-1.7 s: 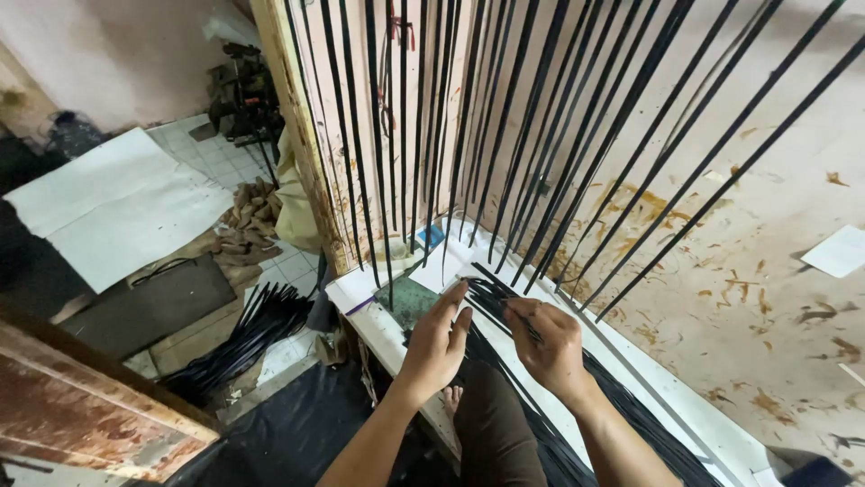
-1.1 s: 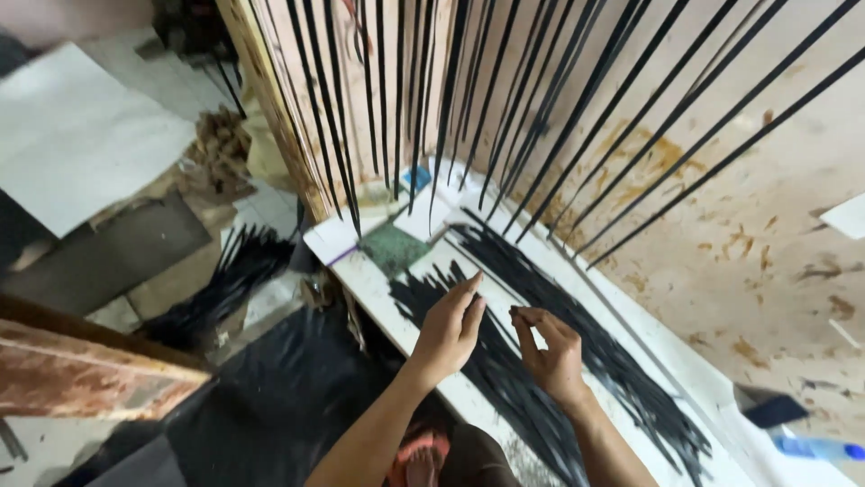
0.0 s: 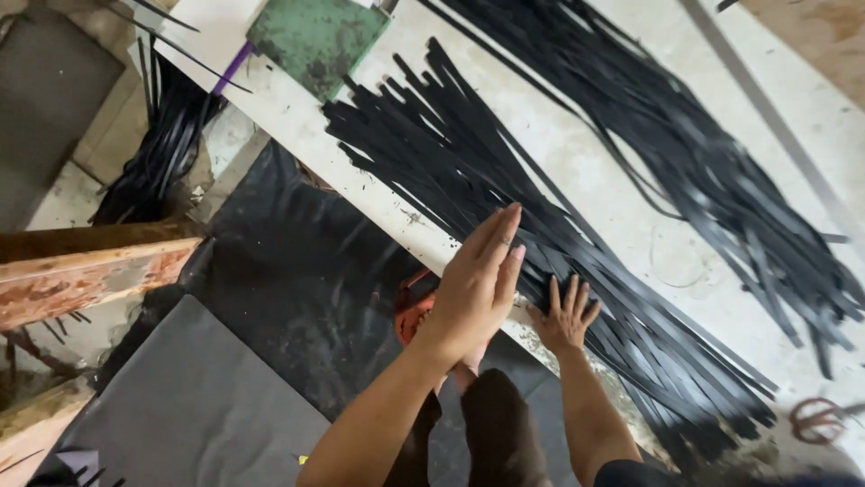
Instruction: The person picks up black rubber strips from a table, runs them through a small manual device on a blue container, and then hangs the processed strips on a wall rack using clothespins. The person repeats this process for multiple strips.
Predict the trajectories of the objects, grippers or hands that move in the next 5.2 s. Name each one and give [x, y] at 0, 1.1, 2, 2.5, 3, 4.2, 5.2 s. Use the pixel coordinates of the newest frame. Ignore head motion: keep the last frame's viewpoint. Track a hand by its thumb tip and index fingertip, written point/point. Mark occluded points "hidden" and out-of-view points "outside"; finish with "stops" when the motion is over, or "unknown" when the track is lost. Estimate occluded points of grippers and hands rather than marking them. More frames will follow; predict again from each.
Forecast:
black rubber strip: hidden hidden hidden hidden hidden [537, 263] outside
left hand: [525, 251]/[524, 210] outside outside outside [587, 444]/[597, 423] [612, 406]/[607, 379] outside
right hand: [530, 308]/[554, 276] [578, 332]/[587, 314] [551, 367]/[556, 364] [568, 321]/[570, 316] [580, 271]/[589, 253] [529, 267]/[525, 255] [784, 455]/[804, 450]

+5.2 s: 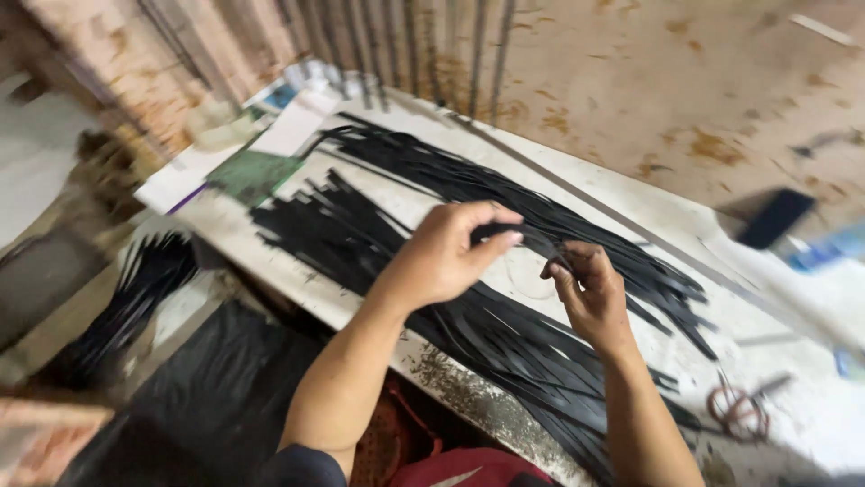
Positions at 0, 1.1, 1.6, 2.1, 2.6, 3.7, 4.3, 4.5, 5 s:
black rubber strip: [541, 243] outside outside outside outside outside outside outside outside
left hand: [523, 250]/[531, 233] outside outside outside outside outside outside outside outside
right hand: [557, 266]/[563, 252] outside outside outside outside outside outside outside outside

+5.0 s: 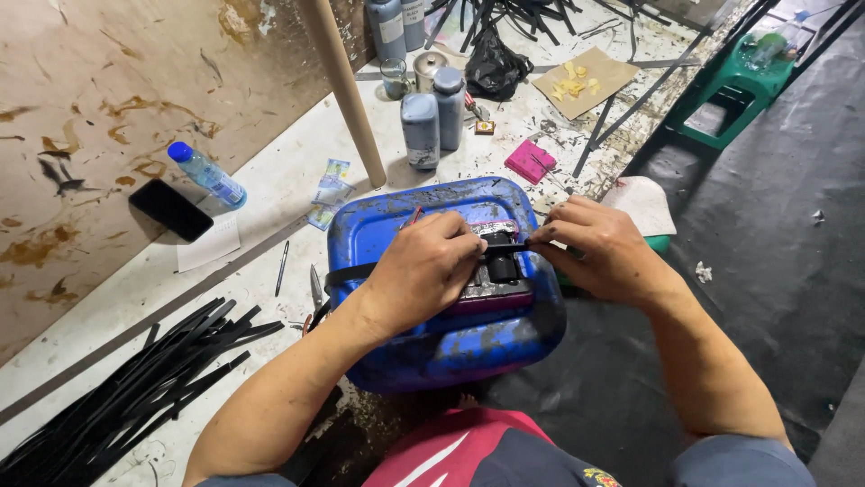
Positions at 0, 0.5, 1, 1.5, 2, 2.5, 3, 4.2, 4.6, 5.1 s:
left hand: [473, 252]/[475, 258] [482, 252]/[483, 261] [481, 251]/[480, 260] [483, 253]/[483, 258] [486, 252]/[488, 258] [488, 252]/[489, 258] [485, 252]/[494, 255] [492, 253]/[500, 253] stops
right hand: [531, 244]/[538, 242] [522, 241]/[526, 243] [542, 244]/[547, 249] [524, 243]/[527, 248] [513, 247]/[517, 253] [516, 244]/[513, 251] [528, 244]/[529, 248] [512, 247]/[513, 249] [548, 251]/[551, 254] [553, 250]/[557, 254]

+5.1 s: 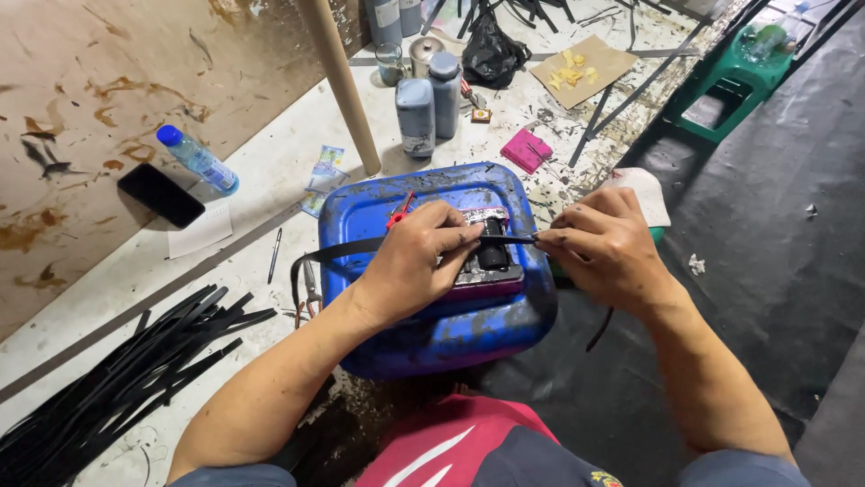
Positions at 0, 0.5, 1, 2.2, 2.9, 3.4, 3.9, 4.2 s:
right hand: [543, 238]/[547, 242] [534, 239]/[542, 244] [518, 236]/[525, 241] [533, 238]/[540, 246] [524, 235]/[529, 240] [530, 234]/[533, 237] [527, 237]/[534, 240] [503, 235]/[509, 241]

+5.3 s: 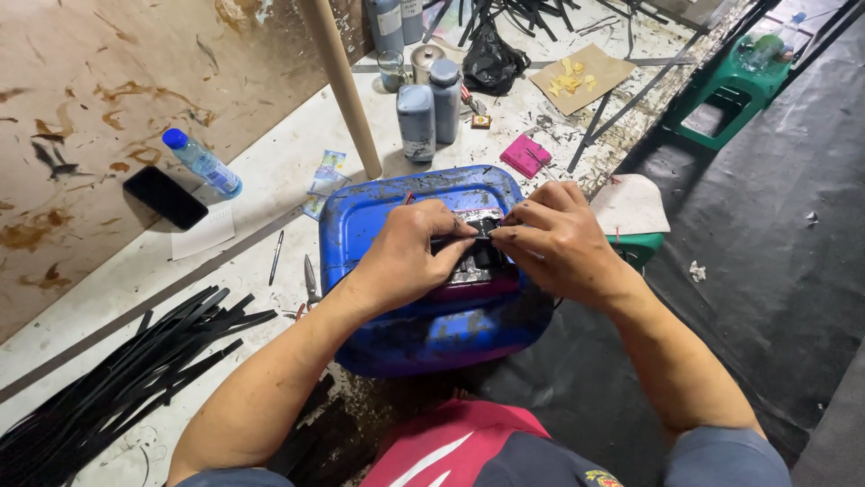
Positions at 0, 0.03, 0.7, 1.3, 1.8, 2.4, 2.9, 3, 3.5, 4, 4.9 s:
right hand: [493, 236]/[499, 242] [497, 235]/[502, 241] [510, 234]/[516, 239] [526, 234]/[532, 239] [522, 235]/[526, 237] [522, 235]/[527, 237] [502, 232]/[511, 237] [524, 233]/[530, 235] [515, 233]/[520, 235] [507, 234]/[515, 234] [514, 237]/[517, 234]

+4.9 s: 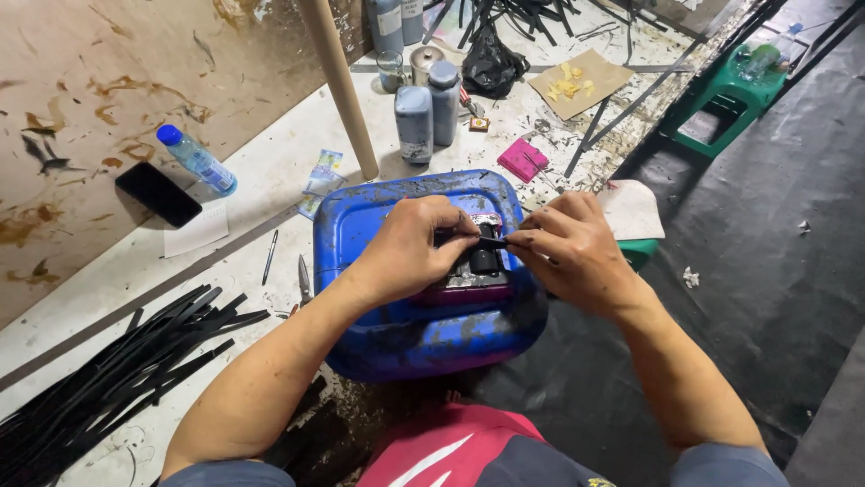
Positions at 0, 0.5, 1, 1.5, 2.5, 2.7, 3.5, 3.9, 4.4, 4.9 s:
black rubber strip: [495, 242] [520, 243] [572, 321] [568, 356] [531, 412] [511, 448] outside outside outside outside
left hand: [474, 240]/[479, 235] [485, 242]/[496, 249] [509, 243]/[519, 239] [486, 258]/[494, 235] [521, 425]/[500, 423] [484, 442]/[482, 459] outside outside outside outside
right hand: [509, 242]/[512, 240] [537, 240]/[539, 243] [567, 242]/[570, 248] [595, 266]/[595, 267] [542, 419]/[547, 428] [524, 464]/[530, 466] outside outside outside outside

